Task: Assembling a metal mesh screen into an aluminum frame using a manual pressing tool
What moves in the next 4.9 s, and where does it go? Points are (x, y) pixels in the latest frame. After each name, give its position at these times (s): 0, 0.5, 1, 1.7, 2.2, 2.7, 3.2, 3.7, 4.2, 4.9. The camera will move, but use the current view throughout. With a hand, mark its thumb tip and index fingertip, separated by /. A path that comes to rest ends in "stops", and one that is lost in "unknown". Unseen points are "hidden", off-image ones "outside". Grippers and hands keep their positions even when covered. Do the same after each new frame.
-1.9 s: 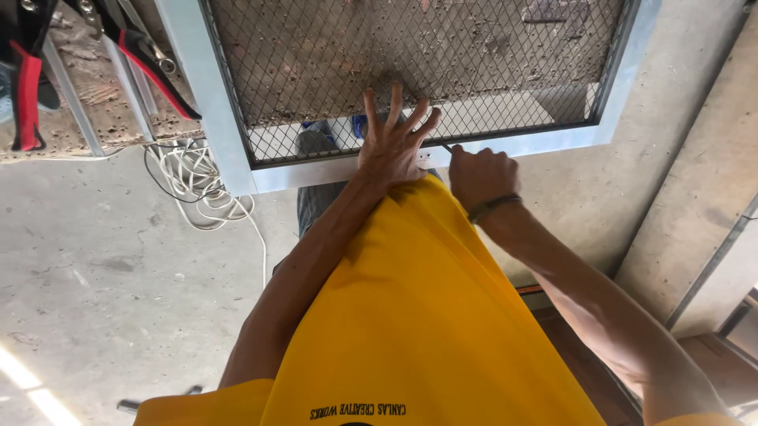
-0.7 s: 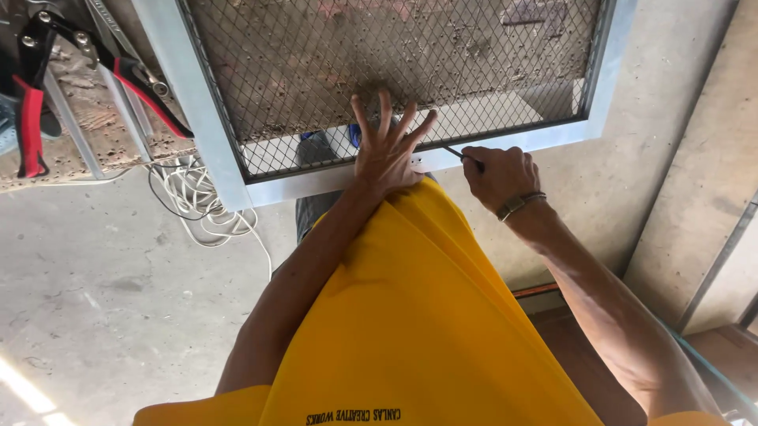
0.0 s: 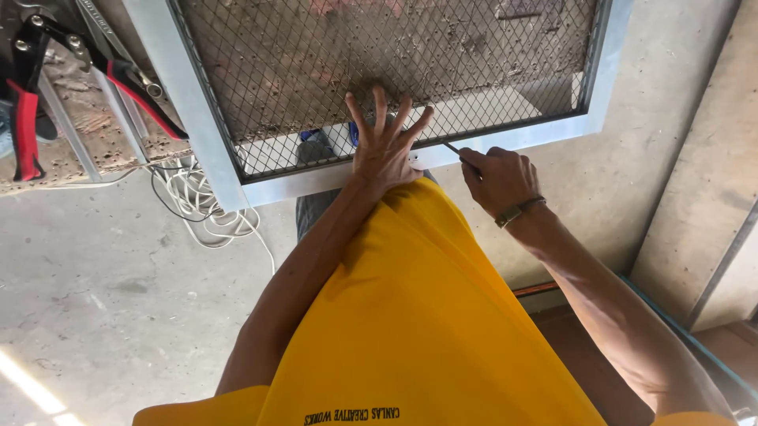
black-handled screwdriver-like pressing tool: (463, 159) (453, 141) (476, 160) (475, 148) (473, 153) (479, 153) (469, 143) (480, 151) (488, 147) (490, 149)
left hand: (417, 169)/(432, 110) (416, 171)/(432, 110) (438, 178)/(448, 102) (432, 170)/(442, 108) (432, 167)/(443, 108) (440, 165)/(443, 107) (441, 163)/(441, 109) (440, 163)/(443, 109) (438, 161)/(467, 100) (445, 159)/(466, 94)
right hand: (465, 164)/(460, 155) (452, 149)/(460, 138) (479, 166)/(472, 154) (470, 152)/(467, 142) (480, 160)/(474, 155) (479, 156)/(478, 149) (471, 148)/(470, 148) (485, 157)/(483, 156) (485, 148)/(482, 141) (489, 150)/(487, 146)

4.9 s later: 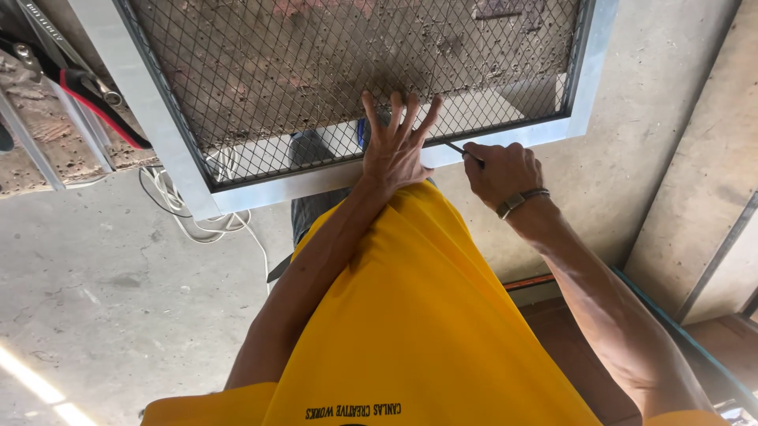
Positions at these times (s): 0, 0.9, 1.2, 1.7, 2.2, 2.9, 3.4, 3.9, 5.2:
black-handled screwdriver-like pressing tool: (468, 155) (475, 157) (466, 151) (477, 152) (468, 145) (468, 141) (488, 151) (456, 142) (479, 143)
left hand: (424, 163)/(442, 99) (425, 165)/(439, 109) (425, 164)/(439, 109) (426, 167)/(439, 110) (424, 167)/(438, 111) (426, 166)/(438, 109) (434, 165)/(452, 99) (438, 161)/(458, 99) (442, 161)/(470, 102)
right hand: (467, 157)/(466, 151) (477, 159)/(473, 151) (468, 158)/(470, 157) (475, 156)/(474, 145) (469, 147)/(466, 142) (475, 152)/(478, 156) (486, 156)/(486, 144) (456, 152)/(460, 155) (488, 157)/(482, 150)

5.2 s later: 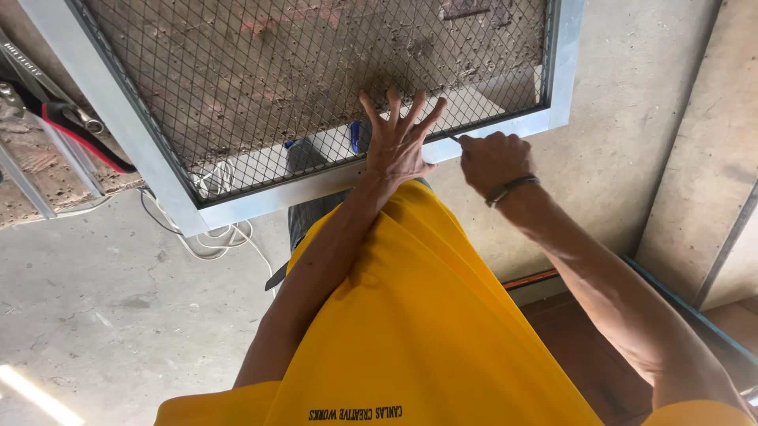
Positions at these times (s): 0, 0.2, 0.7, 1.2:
black-handled screwdriver-like pressing tool: (458, 141) (462, 140) (474, 139) (467, 143)

